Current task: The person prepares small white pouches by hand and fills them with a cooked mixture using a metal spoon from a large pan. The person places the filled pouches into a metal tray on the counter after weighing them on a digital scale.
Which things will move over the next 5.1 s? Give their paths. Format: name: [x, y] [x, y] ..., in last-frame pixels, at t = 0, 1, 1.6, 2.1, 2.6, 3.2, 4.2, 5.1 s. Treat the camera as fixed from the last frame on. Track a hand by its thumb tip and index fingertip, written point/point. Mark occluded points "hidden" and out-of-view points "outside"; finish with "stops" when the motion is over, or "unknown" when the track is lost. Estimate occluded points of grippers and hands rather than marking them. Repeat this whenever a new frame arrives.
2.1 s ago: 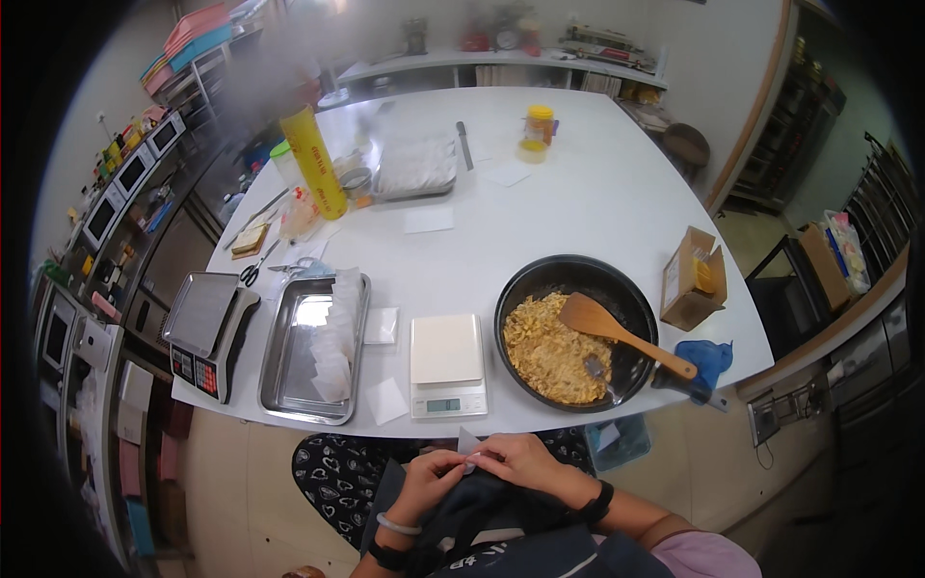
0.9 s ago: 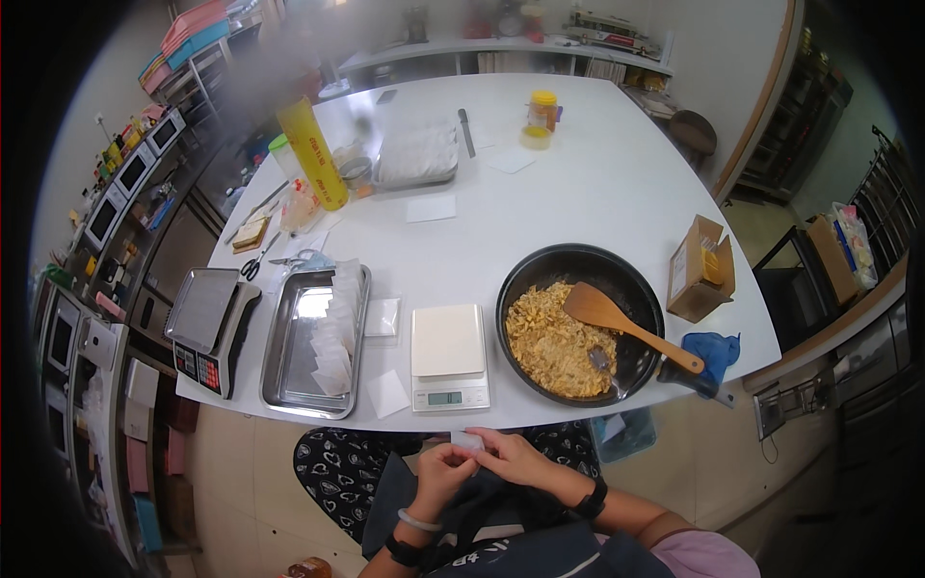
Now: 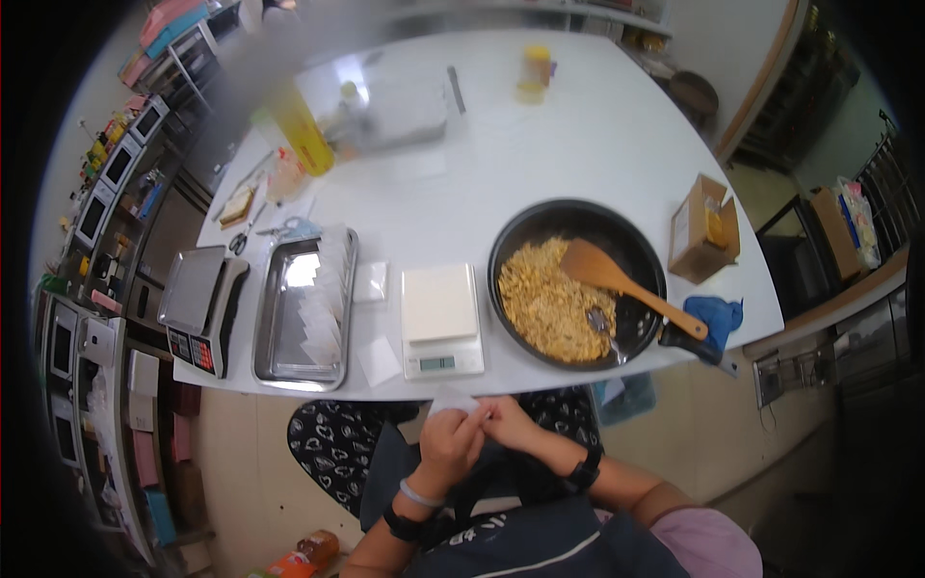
small white pouch: [454, 407] [496, 393] [492, 398] [492, 388] [478, 377] [540, 311] [565, 317] [434, 311]
metal spoon: [603, 328] [603, 328] [613, 304] [597, 309] [588, 321] [605, 306] [609, 304] [610, 333]
left hand: [476, 421]/[487, 401] [485, 383]/[484, 380] [484, 383]/[487, 376] [481, 383]/[489, 371] [476, 372]/[480, 361] [532, 309]/[531, 303] [563, 318]/[564, 312] [426, 302]/[423, 296]
right hand: [475, 418]/[465, 416] [554, 375]/[547, 358] [623, 309]/[623, 308] [604, 320]/[597, 314] [597, 322]/[596, 318] [623, 308]/[614, 306] [627, 305]/[625, 299] [627, 335]/[624, 333]

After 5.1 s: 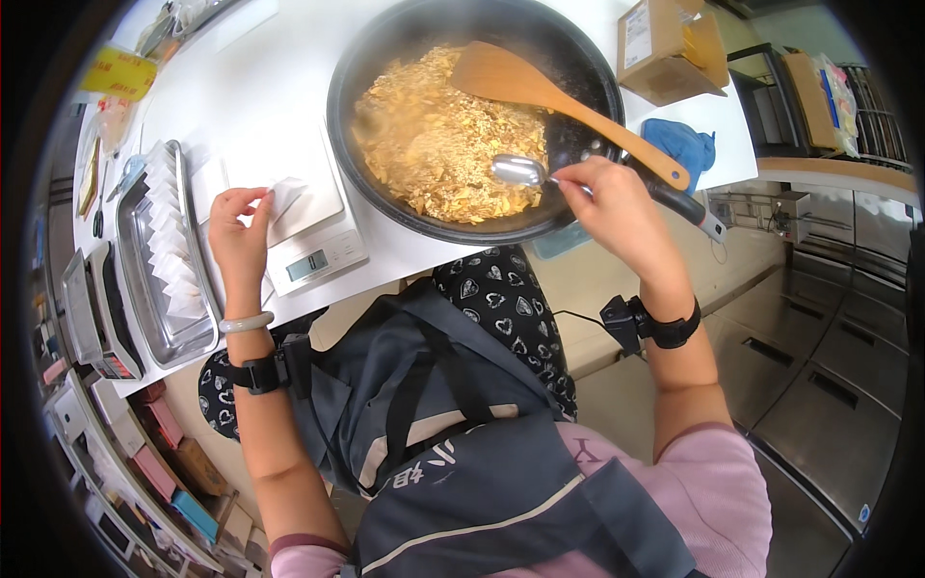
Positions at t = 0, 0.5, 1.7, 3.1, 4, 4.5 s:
small white pouch: [285, 198] [274, 212] [284, 203] [400, 278] [416, 283] [388, 285]
metal spoon: [542, 176] [534, 172] [518, 151] [424, 275] [472, 271] [501, 239]
left hand: [270, 192]/[264, 186] [230, 216]/[224, 203] [268, 200]/[263, 193] [381, 283]/[381, 278] [407, 306]/[408, 254] [393, 309]/[383, 245]
right hand: [570, 181]/[565, 176] [559, 176]/[555, 170] [543, 159]/[539, 151] [475, 310]/[473, 287] [505, 262]/[488, 262] [537, 238]/[515, 232]

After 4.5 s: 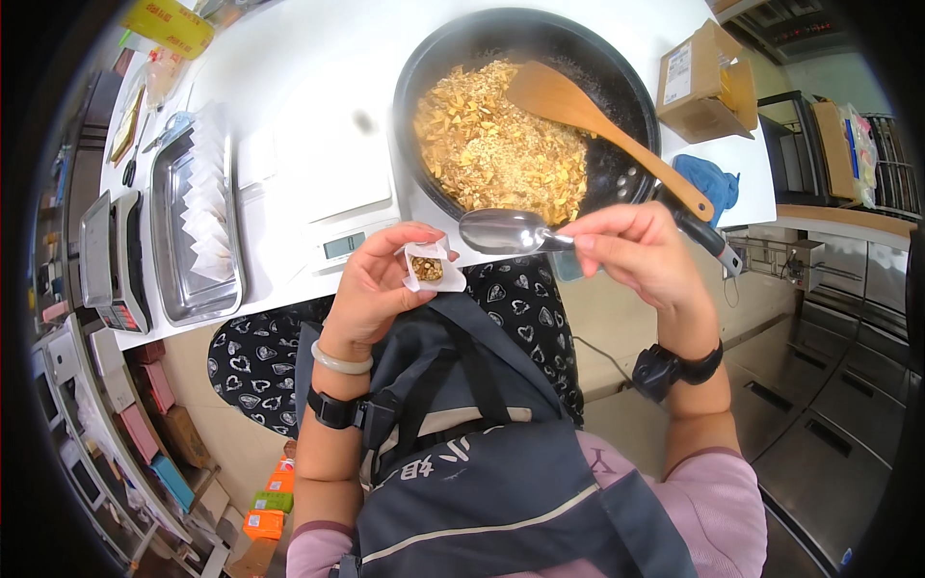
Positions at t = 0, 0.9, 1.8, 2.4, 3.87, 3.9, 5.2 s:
small white pouch: [432, 269] [423, 283] [430, 277] [425, 273] [340, 183] [340, 184] [319, 187]
metal spoon: [546, 238] [492, 288] [489, 269] [489, 269] [560, 168] [561, 170] [550, 174]
left hand: [435, 291]/[433, 230] [432, 305]/[425, 240] [434, 303]/[441, 261] [436, 294]/[438, 252] [328, 178]/[332, 158] [323, 186]/[331, 161] [317, 193]/[300, 154]
right hand: [580, 241]/[559, 233] [544, 327]/[535, 294] [524, 272]/[511, 268] [528, 275]/[506, 261] [579, 186]/[574, 165] [577, 187]/[572, 165] [561, 183]/[563, 174]

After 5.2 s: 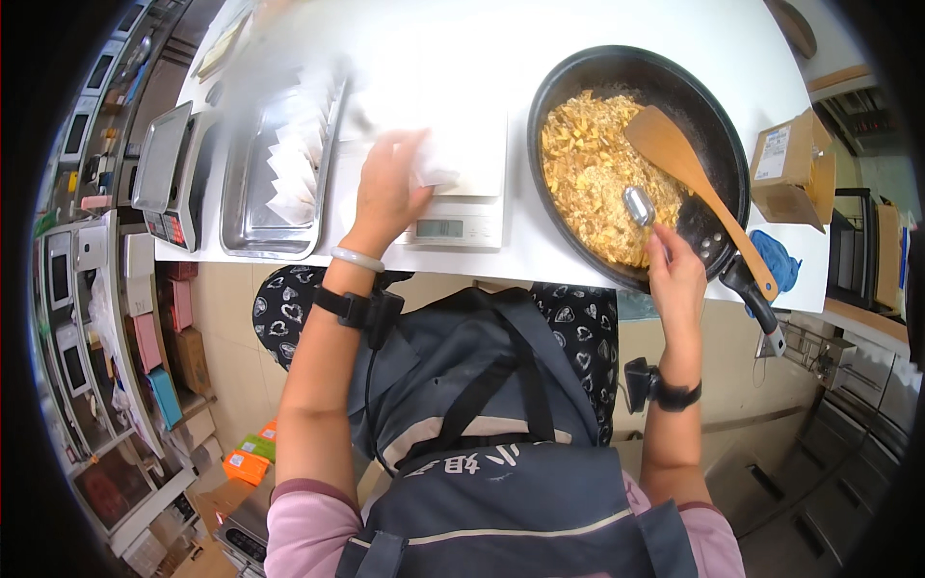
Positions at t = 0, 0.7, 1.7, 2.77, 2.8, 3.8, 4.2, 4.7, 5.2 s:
small white pouch: [432, 166] [282, 210] [293, 215] stops
left hand: [427, 171]/[422, 128] [280, 215]/[262, 203] [380, 231]/[378, 230] [383, 226]/[377, 230] [384, 225]/[378, 229] [392, 224]/[381, 228] [395, 227]/[381, 230] [383, 220]/[377, 213] [384, 224]/[372, 230]
right hand: [656, 233]/[658, 225] [657, 231]/[663, 225] [649, 240]/[657, 232] [639, 247]/[651, 238] [639, 247]/[651, 238] [635, 249]/[647, 237] [629, 250]/[643, 239] [620, 254]/[632, 240] [618, 253]/[631, 239]

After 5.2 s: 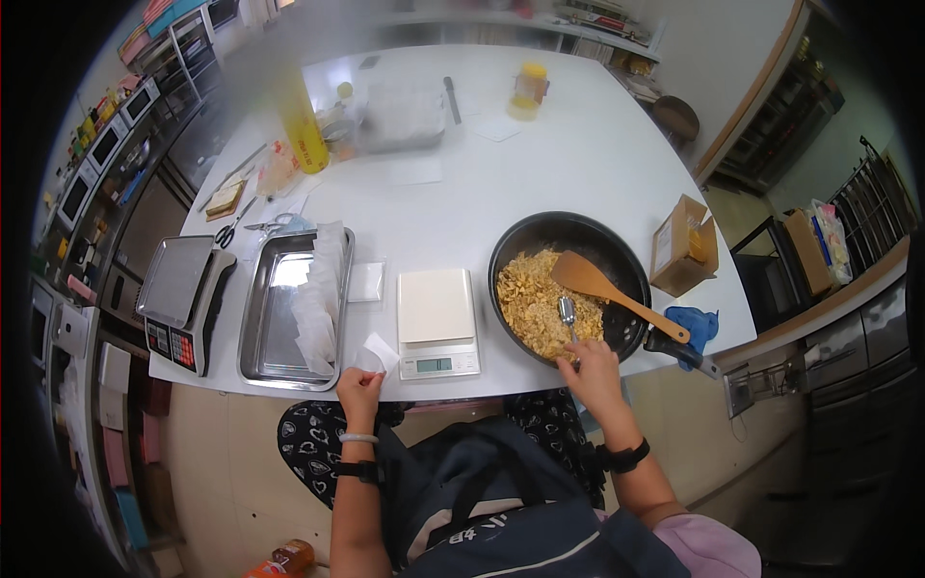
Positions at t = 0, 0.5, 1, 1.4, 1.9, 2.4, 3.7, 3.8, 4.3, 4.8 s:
metal spoon: [569, 322] [570, 324] [570, 324] [570, 324] [570, 324] [570, 324] [570, 324] [570, 324] [575, 315] [561, 292]
small white pouch: [376, 354] [377, 358] [452, 404] [449, 402] [442, 388] [454, 401] [487, 406] [479, 401] [475, 409] [485, 410]
left hand: [380, 370]/[371, 375] [361, 362]/[358, 368] [455, 417]/[457, 413] [461, 413]/[462, 409] [456, 405]/[458, 388] [483, 425]/[493, 404] [482, 397]/[481, 393] [468, 382]/[469, 381] [467, 393]/[465, 387] [476, 396]/[479, 391]
right hand: [562, 356]/[569, 345] [528, 371]/[529, 366] [461, 419]/[459, 401] [466, 414]/[461, 403] [463, 404]/[454, 389] [466, 407]/[457, 391] [522, 411]/[515, 406] [556, 347]/[550, 347] [577, 333]/[582, 331] [576, 300]/[567, 292]

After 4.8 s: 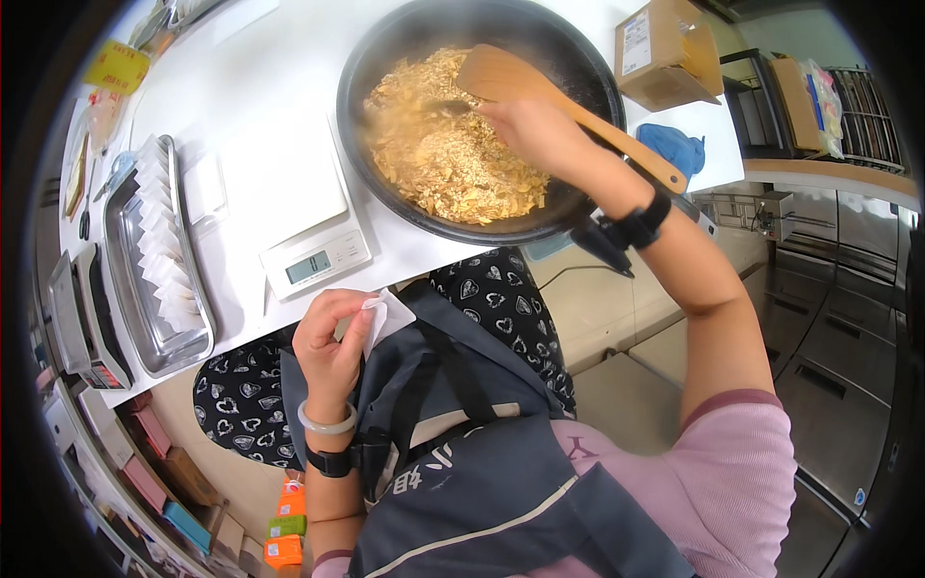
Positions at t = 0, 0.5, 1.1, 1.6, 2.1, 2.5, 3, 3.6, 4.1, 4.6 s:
metal spoon: [474, 107] [504, 133] [476, 162] [494, 137] [564, 141] [563, 145] [605, 112] [537, 146] [528, 151] [527, 150]
small white pouch: [386, 319] [391, 316] [374, 296] [376, 203] [460, 155] [494, 166] [439, 132] [282, 206] stops
left hand: [367, 306]/[368, 297] [373, 305]/[372, 295] [353, 294]/[351, 282] [352, 195]/[348, 182] [451, 147]/[451, 129] [485, 165]/[495, 145] [410, 147]/[408, 136] [261, 195]/[252, 177] [232, 232]/[224, 217] [255, 204]/[249, 184]
right hand: [500, 116]/[484, 106] [528, 137]/[516, 120] [496, 164]/[480, 168] [525, 145]/[500, 141] [600, 145]/[575, 145] [609, 157]/[601, 161] [647, 128]/[629, 128] [555, 160]/[546, 155] [545, 164]/[538, 160] [548, 162]/[540, 153]

